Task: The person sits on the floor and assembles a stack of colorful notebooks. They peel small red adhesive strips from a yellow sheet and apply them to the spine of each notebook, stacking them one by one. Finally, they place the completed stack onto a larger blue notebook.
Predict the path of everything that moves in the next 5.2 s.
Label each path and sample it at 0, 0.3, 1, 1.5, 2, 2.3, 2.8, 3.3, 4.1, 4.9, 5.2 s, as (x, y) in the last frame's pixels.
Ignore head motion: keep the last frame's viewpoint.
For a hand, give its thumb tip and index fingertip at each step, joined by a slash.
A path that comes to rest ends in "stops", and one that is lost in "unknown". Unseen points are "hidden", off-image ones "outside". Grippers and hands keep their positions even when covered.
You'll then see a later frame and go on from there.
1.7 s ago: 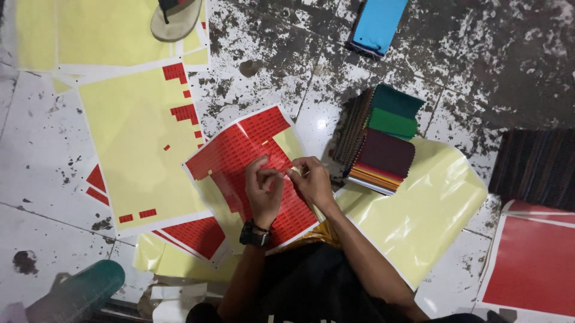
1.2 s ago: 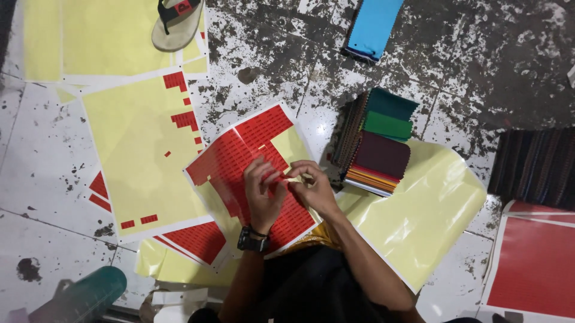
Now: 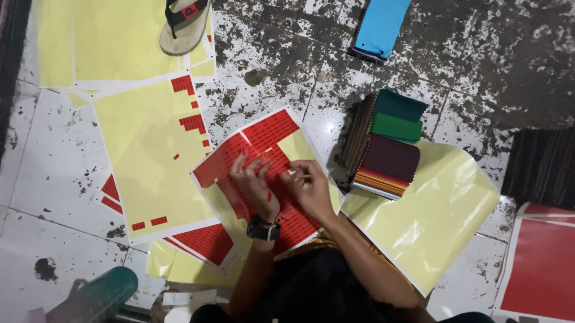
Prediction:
multicolored fabric swatch stack: (388, 144) (388, 144) (388, 144) (388, 144) (388, 144) (387, 148) (380, 149) (377, 148) (388, 148) (384, 148) (381, 149)
small red sticker: hidden hidden hidden (340, 169) (371, 170) (392, 102) (385, 99) hidden hidden hidden hidden
small red sticker: (269, 196) (260, 197) (258, 203) hidden hidden hidden hidden hidden hidden hidden hidden
left hand: (247, 168)/(239, 157) (239, 171)/(237, 156) (240, 168)/(245, 150) (320, 161)/(334, 172) (346, 159)/(359, 168) (365, 130)/(368, 119) (366, 108)/(380, 101) (367, 109)/(383, 100) (373, 112)/(394, 93) (365, 104)/(379, 85) (366, 105)/(381, 102)
right hand: (286, 175)/(289, 166) (284, 171)/(293, 166) (277, 203)/(277, 196) (353, 174)/(350, 165) (379, 178)/(376, 176) (399, 106)/(395, 106) (389, 108)/(388, 107) (388, 108)/(396, 93) (399, 114)/(395, 104) (390, 103)/(387, 106) (385, 105)/(382, 106)

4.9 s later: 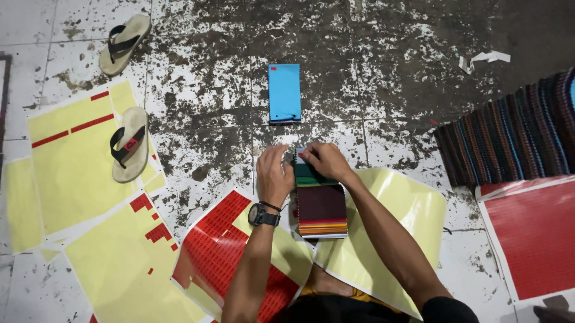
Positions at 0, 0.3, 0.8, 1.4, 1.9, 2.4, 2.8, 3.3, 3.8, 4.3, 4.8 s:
left hand: (283, 165)/(288, 146) (289, 162)/(300, 156) (285, 165)/(294, 153) (288, 165)/(294, 147) (283, 160)/(290, 146) (289, 162)/(299, 155) (283, 168)/(294, 156) (286, 164)/(288, 144) (292, 161)/(297, 148) (286, 164)/(298, 159) (284, 166)/(294, 158)
right hand: (305, 156)/(306, 157) (307, 156)/(306, 157) (311, 152)/(311, 151) (307, 167)/(305, 163) (304, 154)/(304, 156) (307, 157)/(307, 156) (309, 153)/(312, 153) (307, 169)/(306, 168) (307, 165)/(308, 167) (308, 159)/(307, 160) (311, 155)/(311, 151)

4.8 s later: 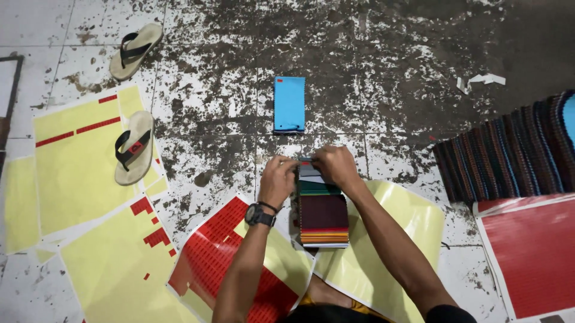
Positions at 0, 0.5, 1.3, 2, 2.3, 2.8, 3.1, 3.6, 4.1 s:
small red sticker: hidden (285, 182) hidden hidden hidden hidden hidden (303, 163) hidden
left hand: (288, 173)/(298, 165) (286, 164)/(291, 157) (280, 156)/(283, 154) (295, 174)/(307, 164) (285, 165)/(290, 159) (296, 142)/(308, 137) (293, 140)/(314, 138) (283, 160)/(286, 156) (296, 171)/(304, 163)
right hand: (315, 163)/(315, 160) (320, 178)/(321, 175) (311, 169)/(310, 169) (317, 163)/(317, 155) (314, 160)/(318, 165) (305, 181)/(303, 178) (304, 178)/(301, 177) (307, 165)/(305, 165) (309, 165)/(309, 167)

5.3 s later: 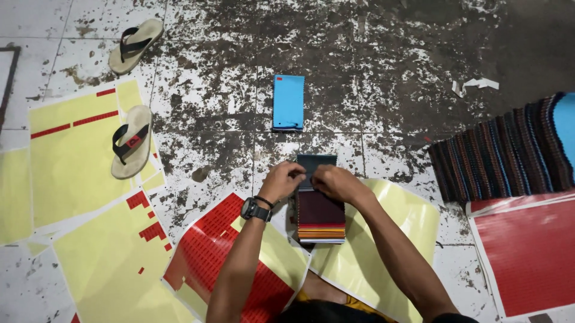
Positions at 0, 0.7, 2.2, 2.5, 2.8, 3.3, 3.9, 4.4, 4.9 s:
red sticker sheet with yellow backing: (235, 262) (235, 262) (230, 269) (230, 270) (229, 273) (228, 269) (229, 272) stops
left hand: (304, 177)/(304, 172) (300, 179)/(305, 177) (237, 252)/(236, 248) (233, 254)/(234, 253) (225, 255)/(228, 254) (229, 246)/(214, 242) (221, 251)/(208, 245) (218, 248)/(199, 241) (218, 252)/(202, 244)
right hand: (318, 189)/(317, 184) (316, 193)/(319, 192) (254, 250)/(247, 246) (243, 246)/(243, 237) (237, 248)/(240, 239) (245, 247)/(237, 234) (232, 244)/(235, 238) stops

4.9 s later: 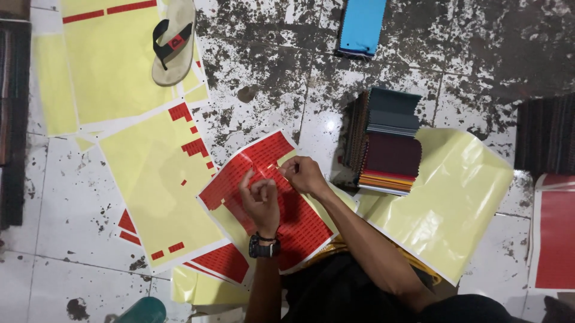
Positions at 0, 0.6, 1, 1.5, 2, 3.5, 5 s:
left hand: (271, 181)/(255, 170) (273, 181)/(257, 172) (272, 183)/(260, 176) (273, 182)/(263, 175) (273, 182)/(264, 175) (267, 187)/(261, 182) (266, 186)/(265, 183)

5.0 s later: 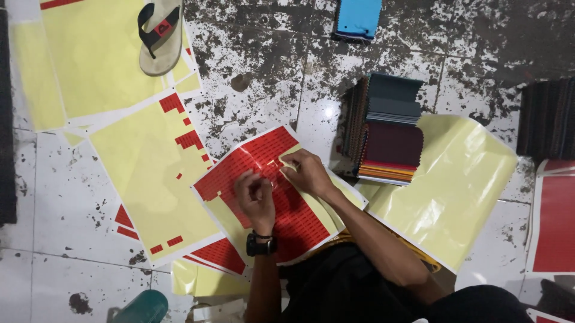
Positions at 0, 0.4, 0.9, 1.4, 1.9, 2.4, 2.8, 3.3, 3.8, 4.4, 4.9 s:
small red sticker: hidden hidden hidden hidden hidden hidden hidden (338, 153) (378, 152) (375, 84) hidden
left hand: (262, 178)/(261, 175) (263, 179)/(259, 175) (267, 173)/(253, 169) (255, 173)/(240, 168) (226, 185)/(221, 177) (233, 185)/(221, 175) (224, 182)/(217, 170) (310, 151)/(330, 154) (357, 147)/(371, 151) (355, 98)/(366, 88) (361, 91)/(372, 87)
right hand: (283, 171)/(282, 160) (284, 172)/(282, 165) (282, 169)/(281, 155) (283, 162)/(283, 161) (273, 164)/(274, 158) (276, 169)/(279, 165) (285, 158)/(285, 154) (350, 160)/(350, 153) (387, 158)/(385, 154) (382, 87)/(380, 86) (387, 88)/(393, 77)

